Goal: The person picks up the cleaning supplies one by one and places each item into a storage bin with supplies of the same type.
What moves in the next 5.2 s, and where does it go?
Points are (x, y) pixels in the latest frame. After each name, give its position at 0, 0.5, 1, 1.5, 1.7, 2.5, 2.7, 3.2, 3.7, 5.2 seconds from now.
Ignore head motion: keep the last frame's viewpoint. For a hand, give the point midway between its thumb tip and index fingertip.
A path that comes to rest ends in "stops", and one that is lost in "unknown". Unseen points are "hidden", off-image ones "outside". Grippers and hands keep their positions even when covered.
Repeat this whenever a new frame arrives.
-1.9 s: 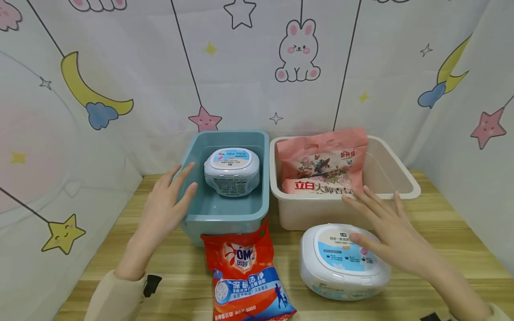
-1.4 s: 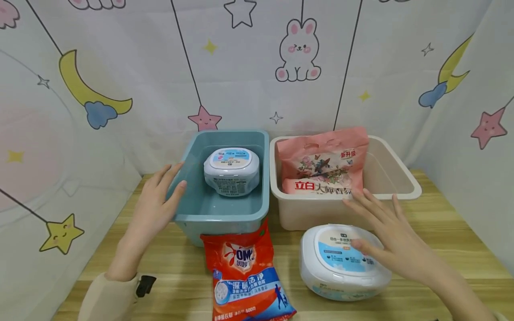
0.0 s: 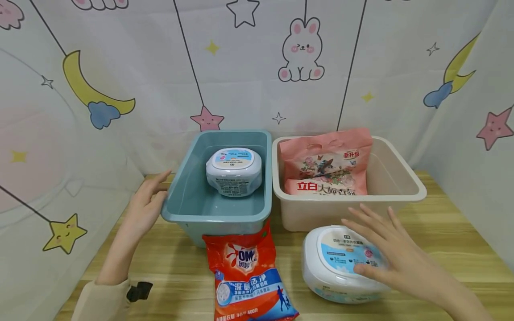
left hand: (165, 178) (164, 182) (163, 186) (167, 188) (166, 190) (164, 195) stops
right hand: (342, 243) (341, 253) (343, 258) (343, 258) (342, 260) (340, 264) (340, 264) (338, 264) (336, 262) (330, 260)

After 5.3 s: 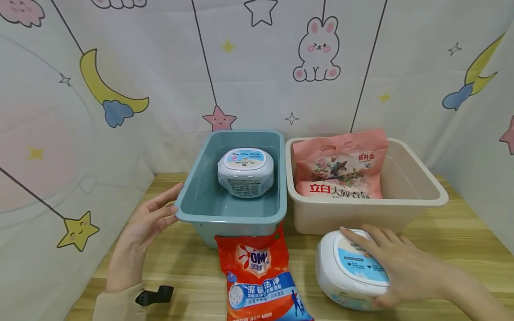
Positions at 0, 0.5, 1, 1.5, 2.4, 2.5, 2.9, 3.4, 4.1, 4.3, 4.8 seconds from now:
white laundry pod tub with blue label: (362, 268) (362, 269) (362, 269) (362, 268) (365, 267) (365, 266) (364, 264) (362, 263) (359, 253) (357, 252) (351, 245)
right hand: (347, 265) (346, 265) (345, 263) (345, 260) (348, 259) (347, 259) (346, 259) (344, 258) (342, 249) (341, 249) (334, 242)

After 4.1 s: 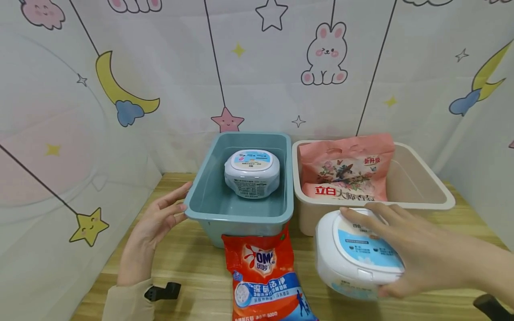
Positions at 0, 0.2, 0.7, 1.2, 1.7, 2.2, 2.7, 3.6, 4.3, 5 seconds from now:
white laundry pod tub with blue label: (365, 253) (364, 252) (359, 245) (350, 237) (342, 227) (332, 217) (325, 208) (296, 179) (266, 162) (255, 165)
right hand: (349, 249) (348, 248) (341, 241) (334, 233) (329, 224) (319, 214) (315, 206) (284, 175) (252, 156) (238, 155)

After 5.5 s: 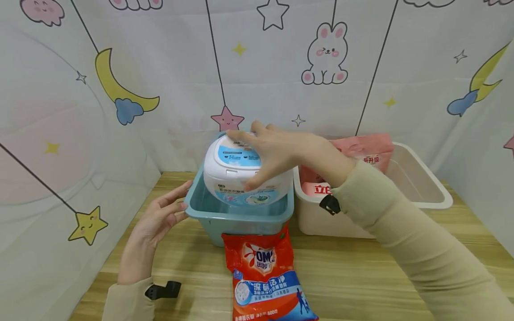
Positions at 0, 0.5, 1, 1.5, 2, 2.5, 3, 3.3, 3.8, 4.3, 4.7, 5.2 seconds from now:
white laundry pod tub with blue label: (248, 169) (246, 177) (246, 182) (246, 186) (246, 192) (247, 195) (248, 196) stops
right hand: (233, 160) (230, 165) (231, 171) (231, 176) (231, 182) (231, 187) (233, 189) (235, 191) (237, 195) (237, 195) unknown

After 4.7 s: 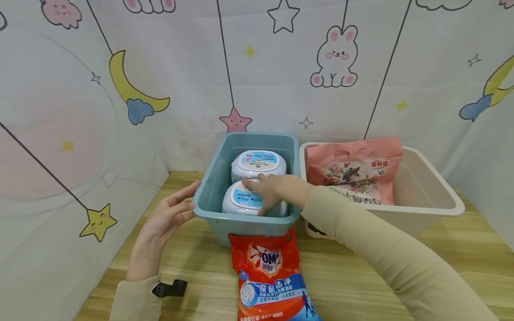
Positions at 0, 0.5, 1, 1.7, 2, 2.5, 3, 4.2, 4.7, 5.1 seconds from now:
left hand: (197, 191) (196, 191) (196, 192) (195, 193) (194, 193) (195, 192) (192, 191) (195, 185) (203, 189) (211, 191)

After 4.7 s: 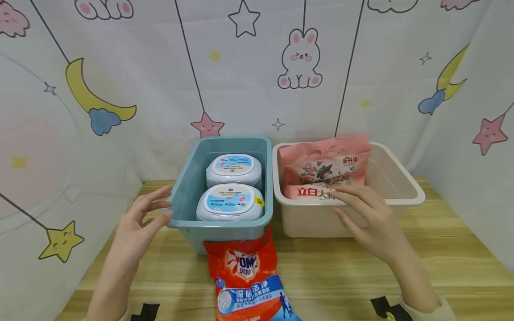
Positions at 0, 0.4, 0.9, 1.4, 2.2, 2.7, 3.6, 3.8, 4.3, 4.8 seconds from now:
left hand: (170, 197) (178, 199) (192, 202) (203, 209) (227, 233) (245, 255) (261, 281) (262, 285) (266, 296) (269, 305)
right hand: (327, 202) (341, 201) (358, 199) (372, 198) (374, 200) stops

